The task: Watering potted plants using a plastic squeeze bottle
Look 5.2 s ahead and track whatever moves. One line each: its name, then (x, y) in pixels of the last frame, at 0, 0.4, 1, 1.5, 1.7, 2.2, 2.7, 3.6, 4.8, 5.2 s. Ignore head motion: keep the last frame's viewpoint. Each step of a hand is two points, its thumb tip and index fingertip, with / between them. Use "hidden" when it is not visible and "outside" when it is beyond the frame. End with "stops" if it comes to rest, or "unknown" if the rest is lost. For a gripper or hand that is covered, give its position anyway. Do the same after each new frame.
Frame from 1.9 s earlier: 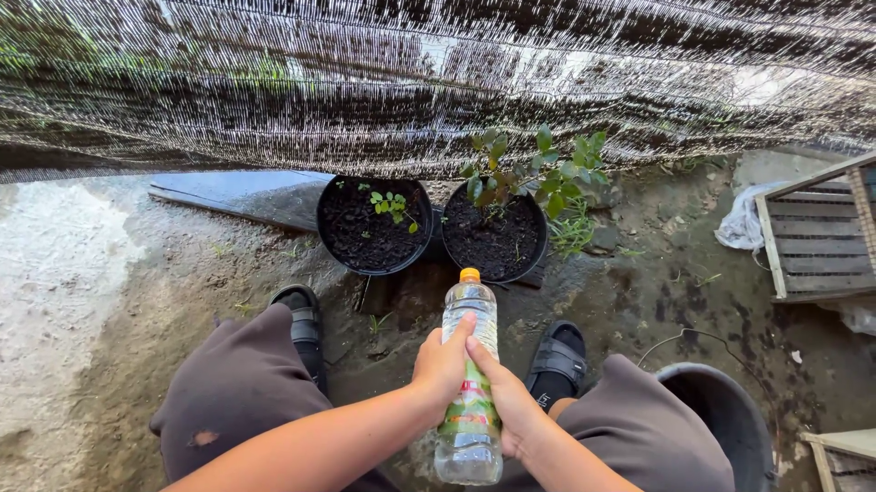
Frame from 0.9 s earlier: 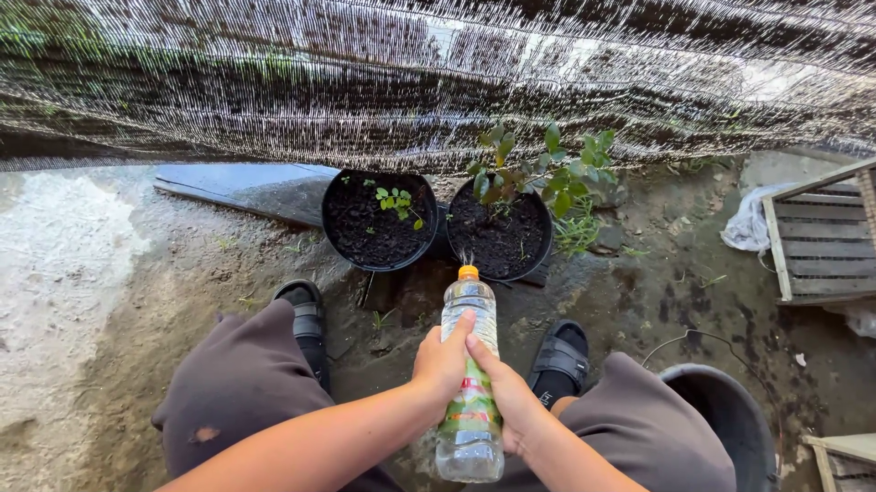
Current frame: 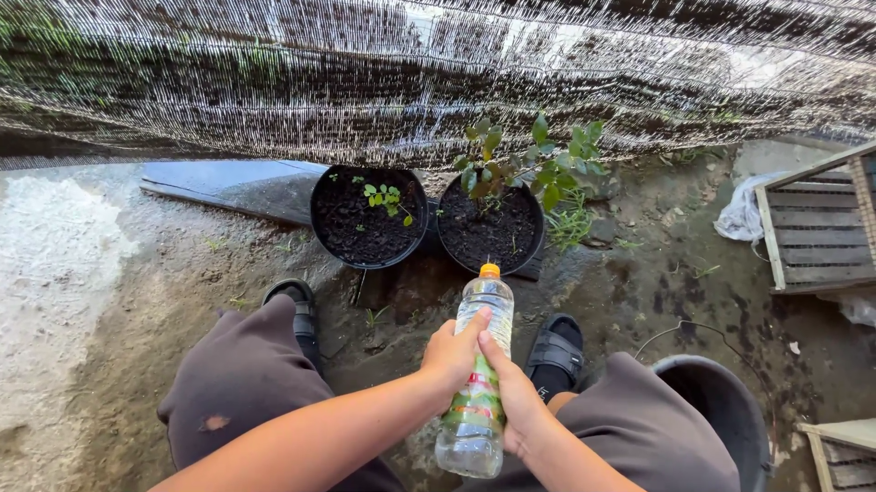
clear plastic bottle with orange cap: (478, 372) (481, 372) (487, 372) (494, 374) (496, 374) (502, 374) (503, 377) (478, 370) (464, 373) (461, 374)
left hand: (486, 312)/(482, 339) (490, 310)/(483, 341) (497, 313)/(492, 339) (506, 316)/(501, 340) (509, 315)/(500, 342) (517, 316)/(507, 344) (518, 318)/(508, 344) (487, 310)/(483, 338) (465, 313)/(465, 343) (458, 313)/(458, 343)
right hand: (479, 334)/(457, 335) (482, 332)/(462, 332) (490, 333)/(469, 331) (498, 335)/(478, 332) (502, 335)/(478, 336) (509, 336)/(484, 335) (510, 337)/(485, 336) (482, 332)/(462, 330) (464, 335)/(443, 347) (459, 337)/(436, 350)

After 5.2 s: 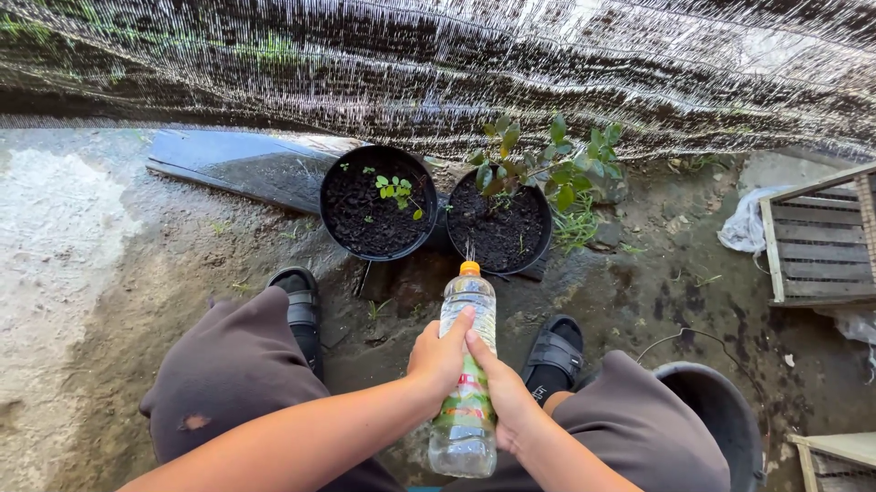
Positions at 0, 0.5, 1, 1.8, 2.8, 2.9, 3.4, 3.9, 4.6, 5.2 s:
clear plastic bottle with orange cap: (467, 370) (472, 369) (479, 372) (480, 373) (481, 372) (481, 372) (482, 369) (485, 352) (484, 380) (481, 386)
left hand: (468, 310)/(465, 339) (476, 310)/(472, 336) (488, 312)/(482, 340) (489, 311)/(483, 341) (489, 312)/(483, 341) (490, 312)/(484, 341) (492, 310)/(484, 337) (492, 293)/(485, 319) (492, 322)/(485, 348) (490, 327)/(484, 353)
right hand: (467, 333)/(443, 346) (474, 330)/(448, 339) (484, 332)/(461, 335) (484, 332)/(462, 332) (486, 331)/(463, 329) (486, 332)/(462, 330) (487, 329)/(464, 329) (488, 312)/(462, 317) (489, 340)/(463, 344) (486, 347)/(462, 345)

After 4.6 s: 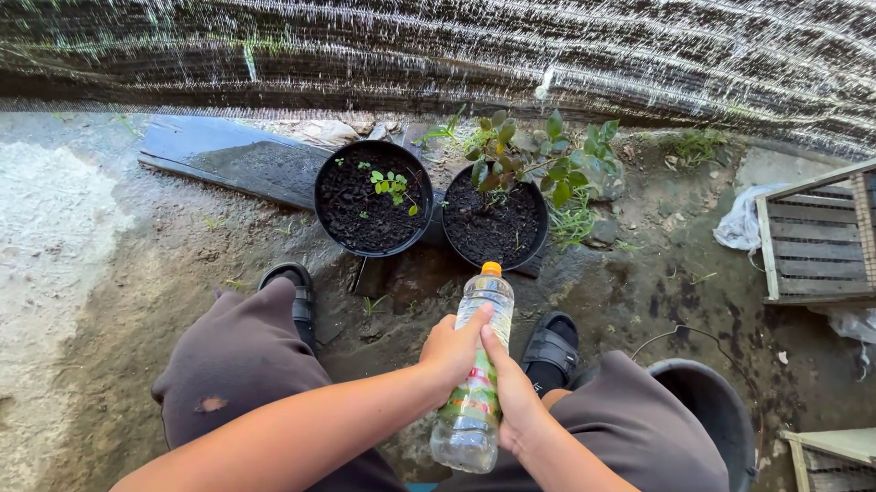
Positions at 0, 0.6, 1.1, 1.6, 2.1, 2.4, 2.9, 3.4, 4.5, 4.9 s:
clear plastic bottle with orange cap: (476, 368) (474, 373) (473, 374) (474, 374) (474, 374) (473, 374) (472, 373) (464, 374) (412, 362) (395, 356)
left hand: (486, 309)/(479, 336) (484, 314)/(478, 341) (484, 317)/(477, 343) (485, 317)/(476, 343) (484, 316)/(476, 344) (483, 318)/(476, 342) (483, 316)/(476, 342) (473, 316)/(466, 343) (402, 304)/(408, 332) (378, 299)/(388, 326)
right hand: (483, 327)/(456, 332) (480, 334)/(456, 332) (480, 336)/(453, 336) (480, 335)/(453, 339) (481, 335)/(452, 337) (480, 336)/(455, 340) (479, 336)/(453, 338) (469, 335)/(444, 337) (406, 326)/(391, 343) (382, 321)/(372, 340)

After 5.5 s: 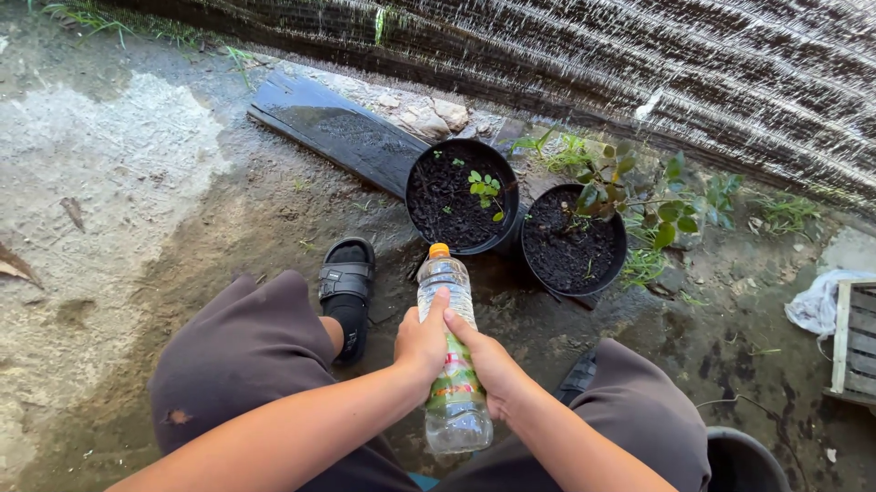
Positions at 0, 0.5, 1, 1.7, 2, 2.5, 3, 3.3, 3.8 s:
clear plastic bottle with orange cap: (450, 350) (449, 350) (490, 339) (551, 365) (537, 374) (505, 362) (481, 360) (475, 358) (472, 355)
left hand: (442, 291)/(443, 323) (437, 291)/(441, 322) (486, 281)/(480, 305) (560, 306)/(548, 327) (541, 315)/(529, 338) (501, 302)/(495, 329) (473, 301)/(470, 328) (464, 299)/(464, 324) (460, 298)/(457, 323)
right hand: (443, 312)/(423, 330) (443, 312)/(424, 329) (490, 304)/(462, 318) (561, 328)/(526, 331) (545, 334)/(508, 339) (507, 323)/(478, 335) (478, 322)/(456, 341) (471, 319)/(446, 340) (467, 319)/(443, 340)

